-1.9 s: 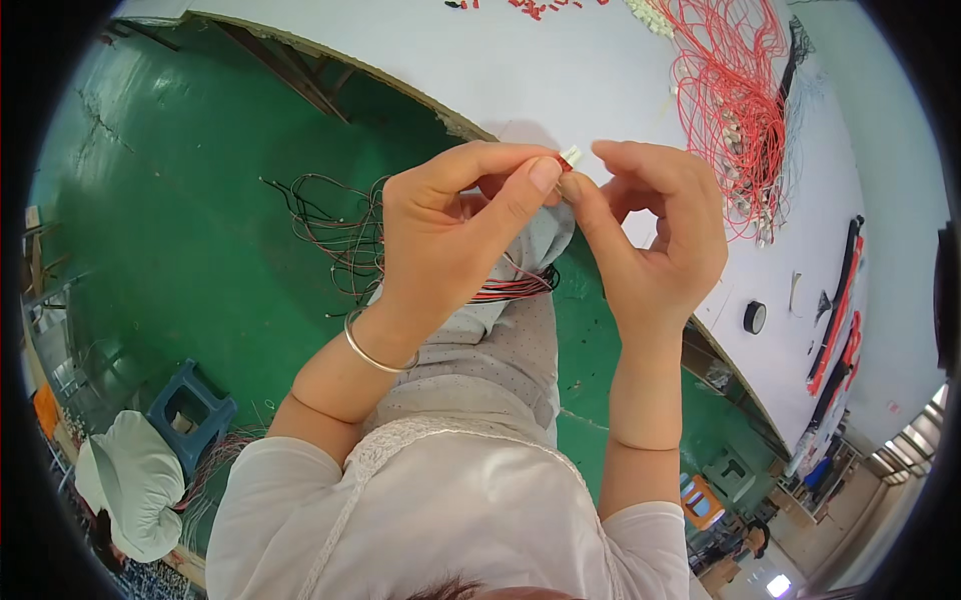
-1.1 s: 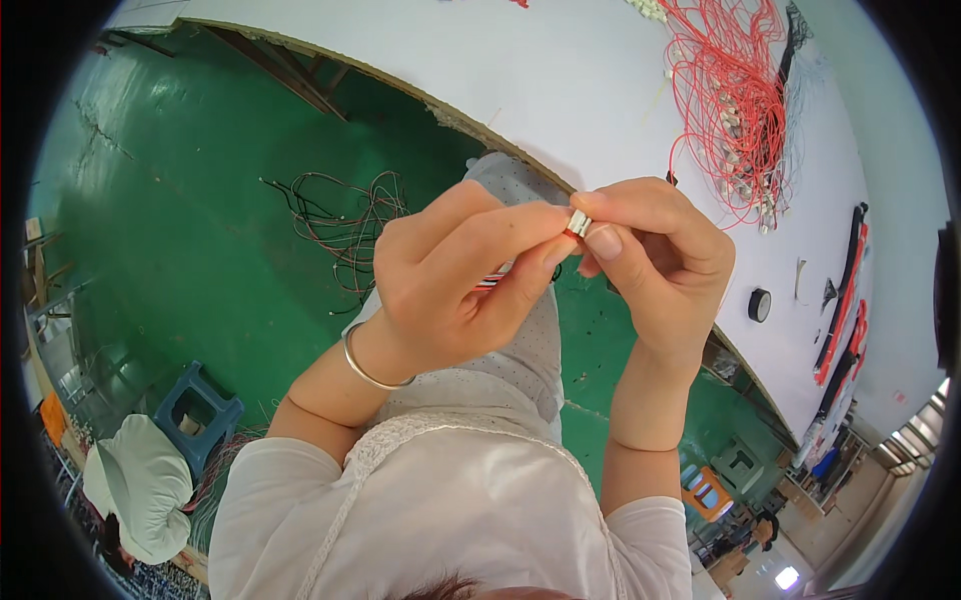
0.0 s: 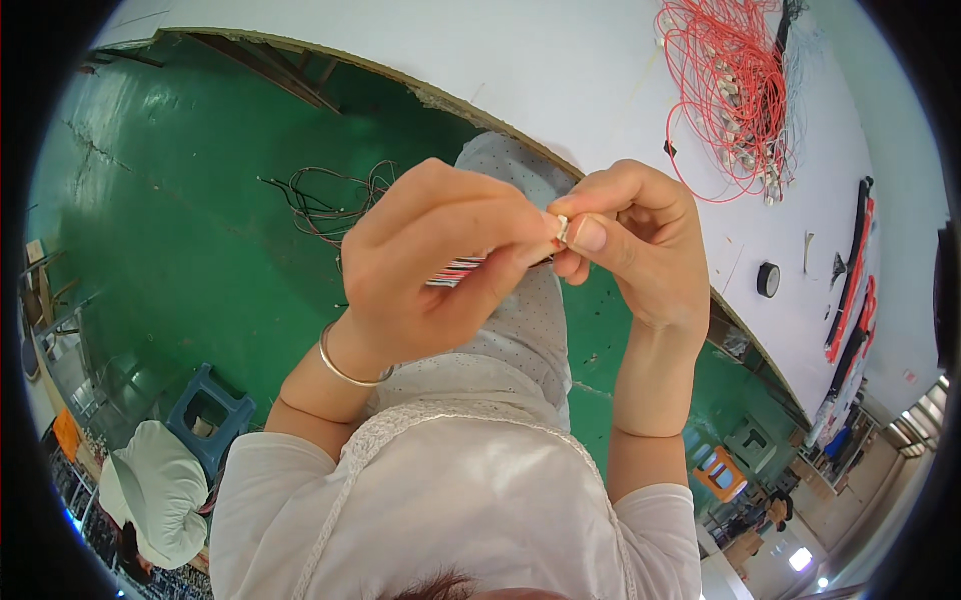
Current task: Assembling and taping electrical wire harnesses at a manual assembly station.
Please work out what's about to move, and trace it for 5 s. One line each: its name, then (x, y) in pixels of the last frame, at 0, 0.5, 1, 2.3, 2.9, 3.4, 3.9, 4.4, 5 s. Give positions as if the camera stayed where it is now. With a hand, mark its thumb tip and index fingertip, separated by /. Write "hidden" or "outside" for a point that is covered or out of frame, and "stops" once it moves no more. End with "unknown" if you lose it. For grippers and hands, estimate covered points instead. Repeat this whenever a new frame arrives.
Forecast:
red, white and black wire harness with white connector: (562, 229) (562, 231) (556, 232) (543, 193) (541, 217) (523, 220) (535, 228) (546, 272) (637, 311)
left hand: (529, 236)/(531, 225) (534, 238)/(532, 221) (529, 242)/(527, 227) (521, 191)/(537, 182) (508, 215)/(525, 206) (499, 222)/(511, 206) (493, 235)/(524, 212) (540, 258)/(562, 229) (615, 302)/(612, 294)
right hand: (576, 227)/(563, 210) (575, 238)/(580, 212) (564, 239)/(562, 212) (562, 223)/(563, 185) (535, 262)/(550, 198) (523, 269)/(537, 213) (550, 267)/(559, 215) (565, 297)/(564, 279) (655, 332)/(662, 331)

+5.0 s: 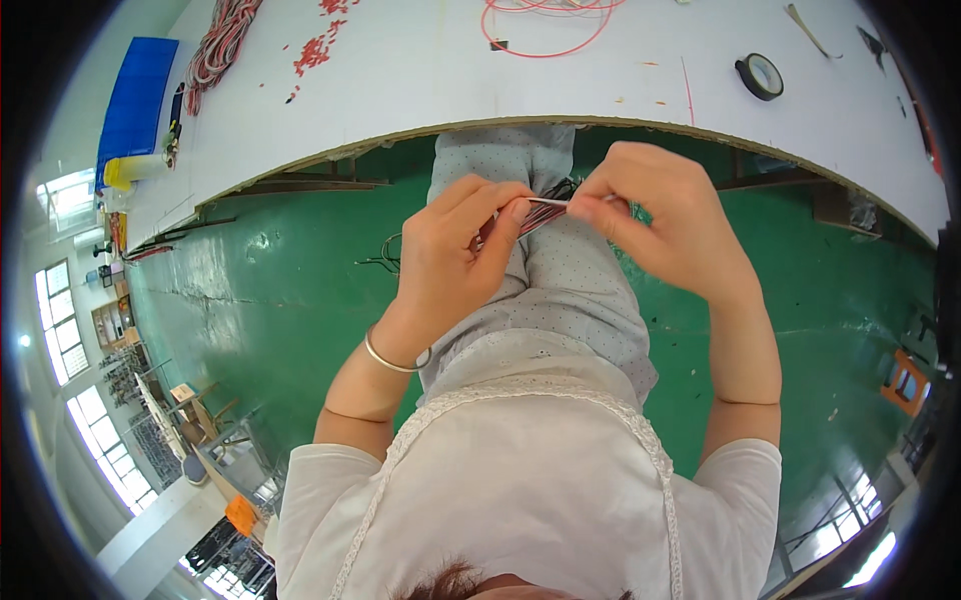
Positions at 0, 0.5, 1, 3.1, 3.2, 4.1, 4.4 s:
red, white and black wire harness with white connector: (548, 201) (601, 176) (531, 190) (481, 235) (481, 235) (486, 245) (487, 251)
black electrical tape roll: (760, 76) (760, 76) (630, 166) (473, 207) (473, 207) (485, 225) (490, 253)
left hand: (517, 205)/(520, 200) (577, 193)/(580, 189) (506, 211)/(517, 215) (463, 240)/(462, 241) (464, 240)/(465, 244) (470, 245)/(470, 240) (465, 251)/(470, 262)
right hand: (584, 210)/(597, 204) (646, 172)/(651, 171) (655, 188)/(652, 170) (478, 205)/(477, 217) (480, 206)/(477, 216) (474, 219)/(487, 241) (504, 214)/(518, 244)

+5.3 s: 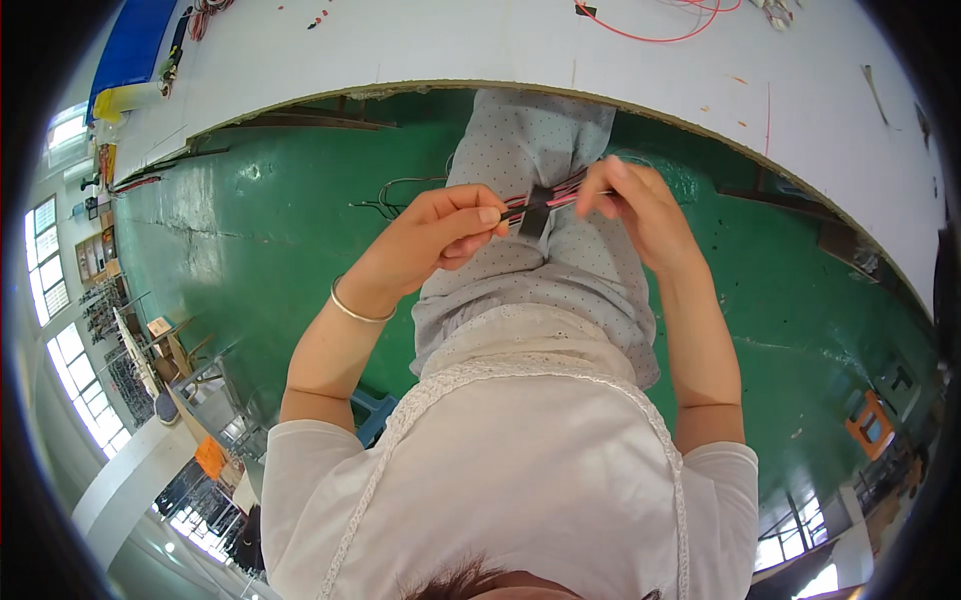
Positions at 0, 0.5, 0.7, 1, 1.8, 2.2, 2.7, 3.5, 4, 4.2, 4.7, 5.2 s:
red, white and black wire harness with white connector: (553, 202) (525, 190) (540, 185) (529, 194) (567, 216) (582, 210) (589, 198) (611, 207) (575, 208) (587, 213) stops
black electrical tape roll: (536, 214) (532, 179) (547, 163) (556, 161) (545, 203) (555, 186) (577, 238) (586, 236) (569, 188) (588, 181) (594, 232) (604, 183)
left hand: (495, 212)/(501, 234) (520, 204)/(529, 172) (528, 192)/(539, 152) (509, 187)/(528, 163) (538, 233)/(553, 190) (545, 226)/(580, 200) (543, 195)/(534, 226) (541, 204)/(541, 227) (567, 226)/(542, 216) (569, 225)/(545, 217) (574, 227)/(552, 239) (553, 219)/(555, 233)
right hand: (609, 164)/(587, 213) (529, 174)/(535, 204) (544, 165)/(541, 188) (551, 177)/(549, 192) (560, 161)/(538, 225) (563, 160)/(578, 210) (598, 230)/(562, 190) (599, 276)/(575, 207) (581, 196)/(581, 203) (584, 178)/(576, 194) (611, 203)/(612, 204) (607, 202)/(613, 176)

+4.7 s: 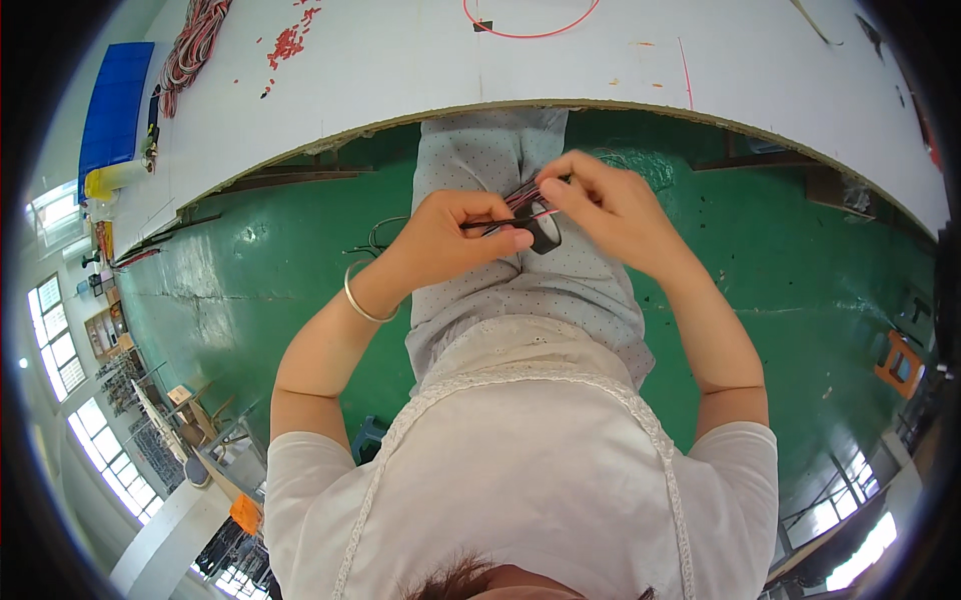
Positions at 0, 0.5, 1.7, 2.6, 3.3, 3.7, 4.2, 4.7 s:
red, white and black wire harness with white connector: (533, 216) (528, 215) (529, 215) (544, 226) (604, 241) (578, 221) (567, 228) (517, 226)
black electrical tape roll: (542, 229) (538, 181) (554, 246) (548, 199) (566, 249) (555, 232) (559, 195) (555, 180)
left hand: (520, 229)/(505, 245) (500, 226)/(507, 239) (517, 215)/(521, 240) (523, 236)/(527, 232) (542, 225)/(549, 243) (549, 243)/(537, 232) (531, 235)/(548, 238) (515, 190)/(519, 202)
right hand: (548, 198)/(556, 199) (543, 197)/(548, 172) (578, 260)/(539, 215) (543, 201)/(540, 201) (577, 280)/(560, 206) (589, 212)/(578, 192) (560, 209)/(563, 218) (556, 192)/(546, 173)

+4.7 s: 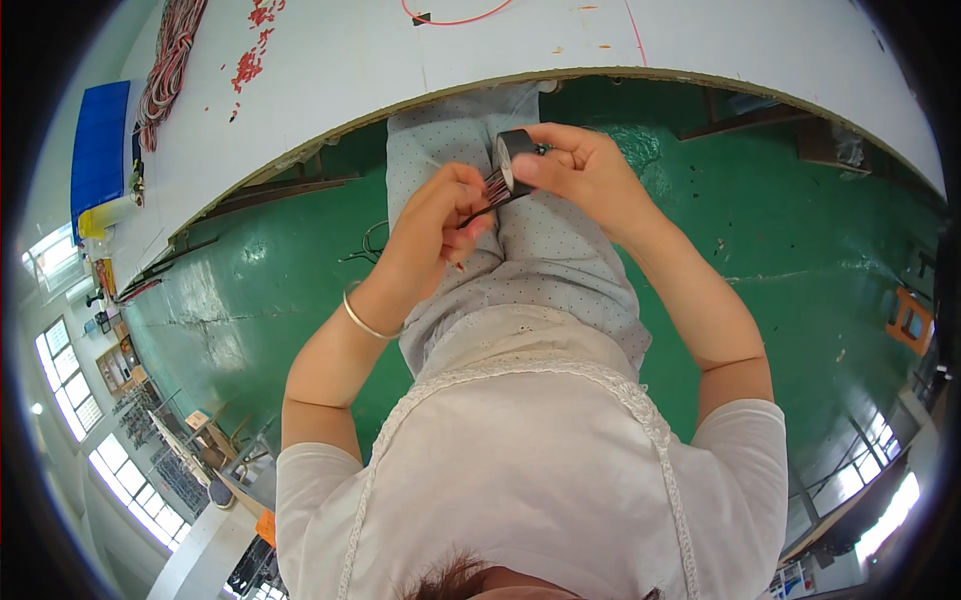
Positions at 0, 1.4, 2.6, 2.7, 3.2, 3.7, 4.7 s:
red, white and black wire harness with white connector: (480, 213) (542, 189) (532, 200) (534, 201) (561, 195) (537, 204) (542, 205)
black electrical tape roll: (515, 162) (526, 187) (536, 164) (548, 164) (550, 233) (549, 170) (580, 181)
left hand: (472, 177)/(479, 189) (523, 204)/(511, 209) (530, 210)/(513, 205) (526, 209)/(513, 212) (534, 212)/(523, 227) (527, 214)/(513, 215) (525, 211)/(512, 231)
right hand: (514, 173)/(507, 156) (532, 171)/(545, 197) (534, 179)/(529, 190) (544, 196)/(533, 183) (584, 217)/(540, 184) (550, 192)/(548, 185) (572, 204)/(564, 184)

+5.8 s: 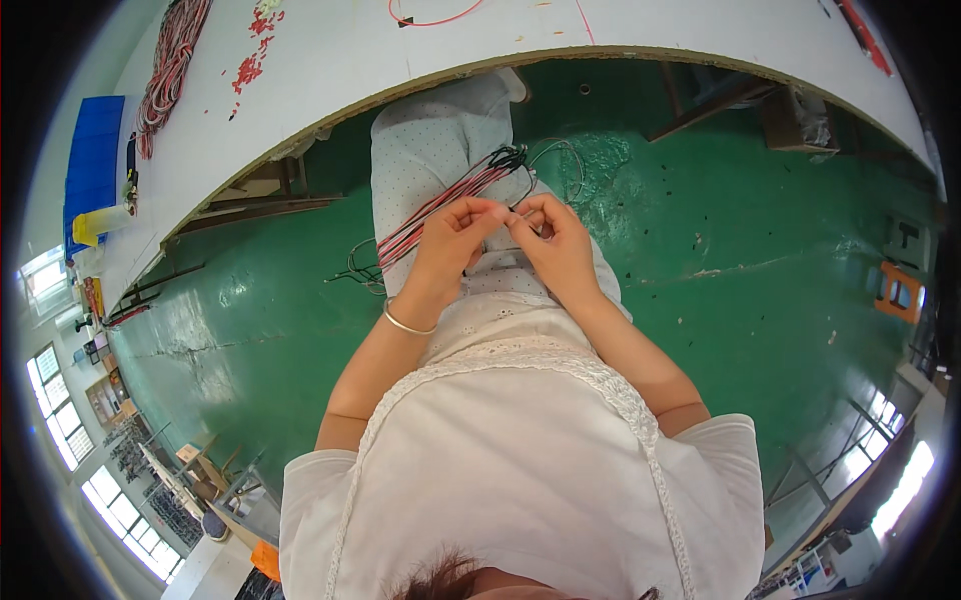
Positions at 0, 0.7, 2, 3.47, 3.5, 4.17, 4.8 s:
red, white and black wire harness with white connector: (512, 207) (507, 186) (459, 181) (582, 135) (581, 136) (593, 97) (539, 217)
bundle of taped red and black wire harnesses: (440, 204) (440, 204) (440, 204) (444, 198) (445, 197) (466, 167) (467, 176)
left hand: (497, 208)/(498, 213) (448, 188)/(446, 193) (372, 203)/(374, 187) (553, 191)/(548, 179) (556, 191)/(550, 183) (563, 179)/(577, 164) (405, 236)/(401, 256)
right hand: (514, 222)/(521, 213) (671, 167)/(668, 163) (537, 162)/(546, 175) (624, 120)/(623, 147) (624, 121)/(623, 148) (645, 89)/(643, 114) (620, 216)/(634, 200)

